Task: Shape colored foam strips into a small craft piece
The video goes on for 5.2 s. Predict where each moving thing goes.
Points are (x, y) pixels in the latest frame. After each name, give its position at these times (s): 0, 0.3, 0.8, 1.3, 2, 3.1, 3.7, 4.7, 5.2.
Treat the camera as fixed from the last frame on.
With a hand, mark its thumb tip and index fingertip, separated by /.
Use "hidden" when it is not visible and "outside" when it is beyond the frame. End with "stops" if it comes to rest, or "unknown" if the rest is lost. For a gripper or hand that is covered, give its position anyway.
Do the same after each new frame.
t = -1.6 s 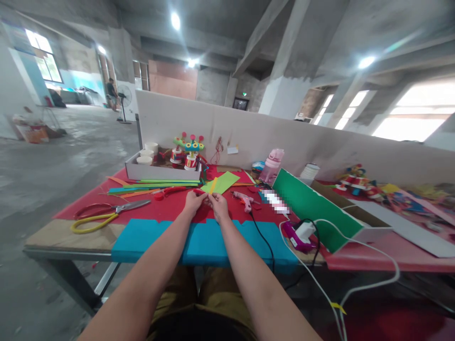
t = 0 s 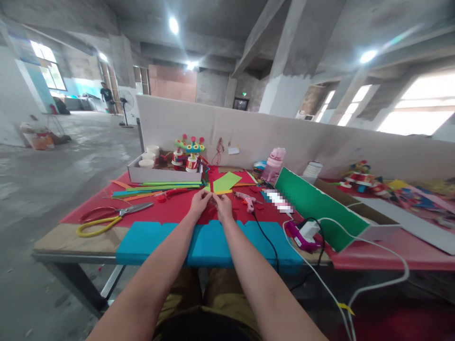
right hand: (213, 193)/(214, 194) (212, 194)/(213, 197) (212, 193)/(213, 197) (218, 191)/(218, 196) (223, 191)/(223, 193) (212, 194)/(212, 195) stops

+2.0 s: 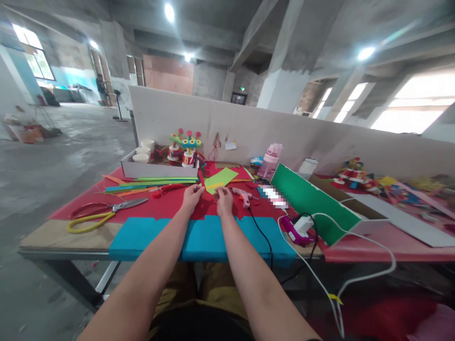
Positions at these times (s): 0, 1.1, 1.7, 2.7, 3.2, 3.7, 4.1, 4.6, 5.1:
left hand: (206, 187)/(203, 192) (207, 190)/(204, 193) (206, 192)/(206, 193) (209, 192)/(206, 193) (207, 191)/(205, 194) (208, 191)/(206, 193) (200, 183)/(199, 189) (211, 189)/(210, 189) (213, 187)/(211, 188)
right hand: (219, 187)/(220, 189) (208, 189)/(208, 190) (207, 189)/(208, 190) (208, 189)/(209, 191) (208, 189)/(210, 191) (207, 189)/(208, 192) (208, 190)/(209, 191) (214, 187)/(216, 189) (213, 189)/(215, 191)

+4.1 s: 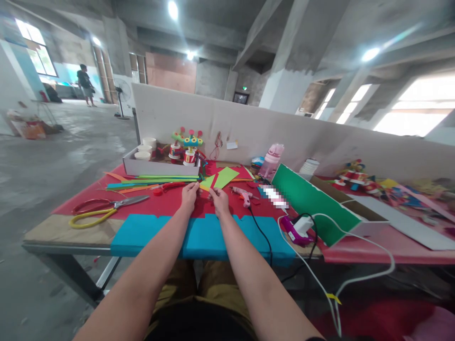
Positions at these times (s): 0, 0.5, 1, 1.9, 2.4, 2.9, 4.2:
left hand: (201, 182)/(200, 188) (212, 188)/(211, 188) (214, 186)/(212, 187) (214, 188)/(211, 190) stops

